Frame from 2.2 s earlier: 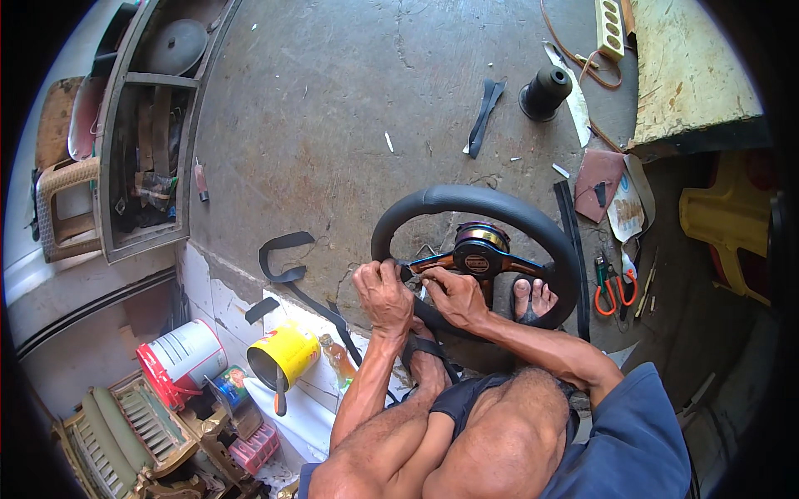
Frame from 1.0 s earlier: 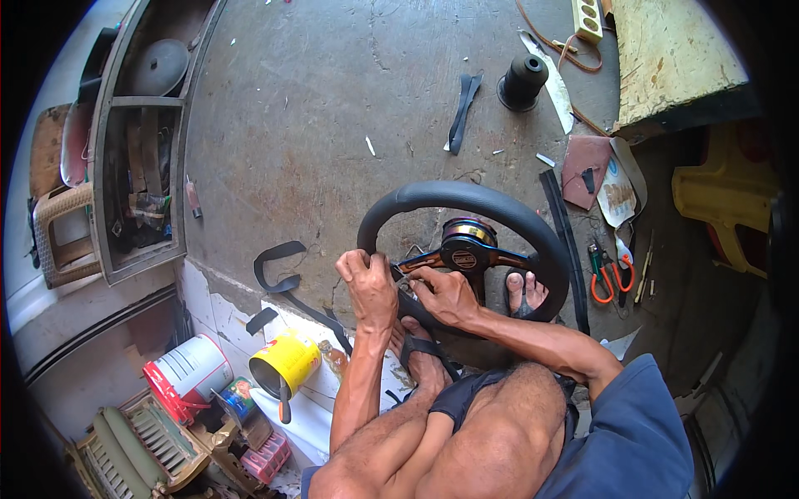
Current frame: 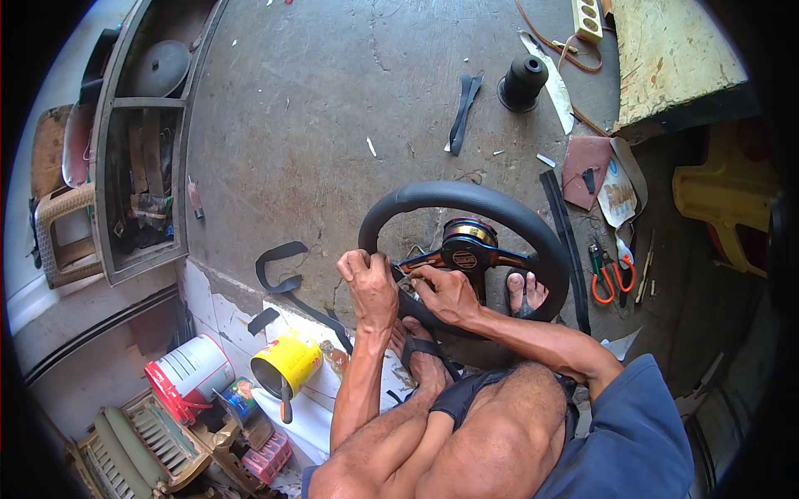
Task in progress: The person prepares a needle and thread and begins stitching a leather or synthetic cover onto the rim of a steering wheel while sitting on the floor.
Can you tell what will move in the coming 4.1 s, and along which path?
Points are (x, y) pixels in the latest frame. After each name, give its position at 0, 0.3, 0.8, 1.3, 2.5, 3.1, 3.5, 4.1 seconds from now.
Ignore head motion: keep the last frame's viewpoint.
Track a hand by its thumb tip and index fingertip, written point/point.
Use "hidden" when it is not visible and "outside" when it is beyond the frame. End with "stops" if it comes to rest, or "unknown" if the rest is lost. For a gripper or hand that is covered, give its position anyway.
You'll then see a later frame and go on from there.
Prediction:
left hand: (386, 262)/(382, 260) (386, 262)/(382, 259) (387, 261)/(383, 259) (385, 262)/(381, 259) (403, 280)/(397, 275) stops
right hand: (416, 283)/(414, 276) (416, 281)/(415, 275) (417, 281)/(416, 275) (415, 282)/(413, 275) (406, 238)/(409, 235) (401, 224)/(403, 228) stops

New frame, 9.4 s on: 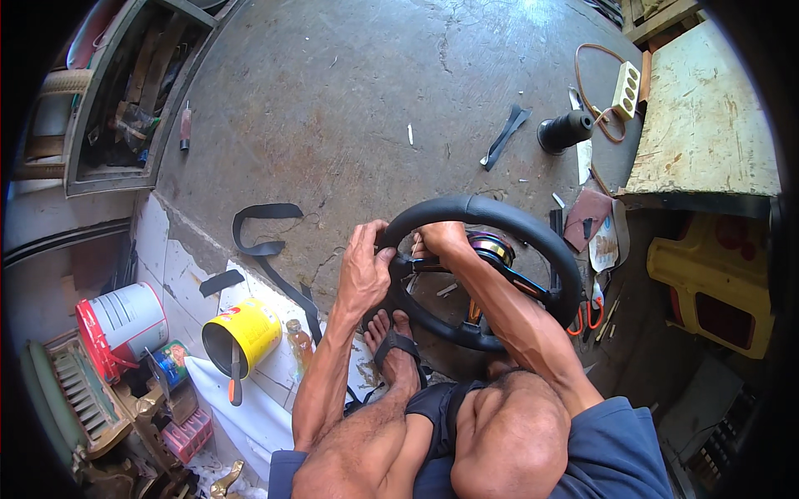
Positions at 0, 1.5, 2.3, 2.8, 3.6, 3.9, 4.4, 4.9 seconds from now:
left hand: (387, 249)/(385, 225) (388, 248)/(384, 223) (389, 248)/(385, 223) (391, 246)/(387, 222) (394, 239)/(390, 215) (391, 241)/(388, 218) (360, 268)/(362, 255) (289, 338)/(296, 339)
right hand: (417, 223)/(415, 231) (416, 222)/(412, 227) (417, 221)/(414, 228) (413, 224)/(410, 229) (417, 236)/(421, 231) (439, 256)/(436, 246) (402, 319)/(398, 312) (365, 326)/(358, 298)

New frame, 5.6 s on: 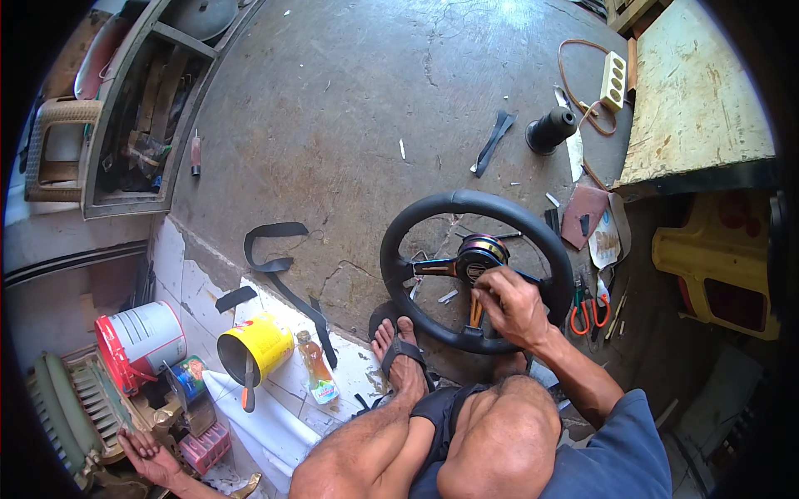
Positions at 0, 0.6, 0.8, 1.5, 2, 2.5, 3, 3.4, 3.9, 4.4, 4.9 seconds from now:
left hand: (114, 438)/(132, 447) (119, 417)/(129, 418) (134, 427)/(141, 424) (262, 414)/(260, 410) (452, 277)/(453, 259) (420, 261)/(430, 248) (434, 261)/(434, 253) (425, 255)/(428, 256) (428, 254)/(433, 258) (429, 264)/(429, 262) (426, 262)/(425, 262)
right hand: (479, 294)/(482, 284) (429, 270)/(429, 256) (421, 264)/(422, 260) (492, 279)/(499, 277) (459, 272)/(465, 263) (442, 252)/(448, 251) (448, 260)/(450, 262) (447, 263)/(449, 249) (440, 266)/(444, 262) stops

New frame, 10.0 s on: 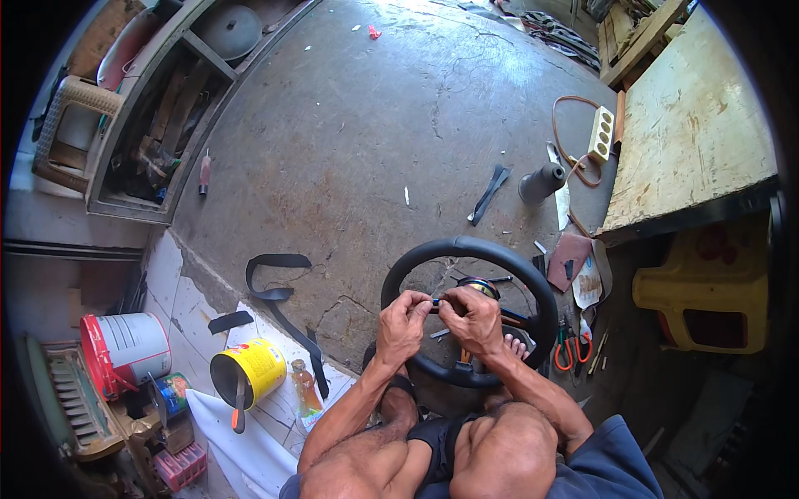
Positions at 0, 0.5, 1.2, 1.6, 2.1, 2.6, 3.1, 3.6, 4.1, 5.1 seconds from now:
left hand: (428, 302)/(426, 301) (422, 301)/(418, 301) (423, 303)/(420, 302) (408, 300)/(408, 291) (383, 338)/(378, 336) (395, 350)/(399, 354) (314, 305)/(356, 309) (177, 274)/(200, 241) (181, 377)/(188, 370) (405, 295)/(405, 285)
right hand: (443, 304)/(447, 297) (452, 300)/(453, 295) (441, 309)/(442, 302) (466, 279)/(464, 279) (459, 292)/(457, 281) (444, 301)/(439, 288) (425, 315)/(410, 287) (511, 395)/(508, 395) (658, 324)/(655, 340) (410, 407)/(387, 396)

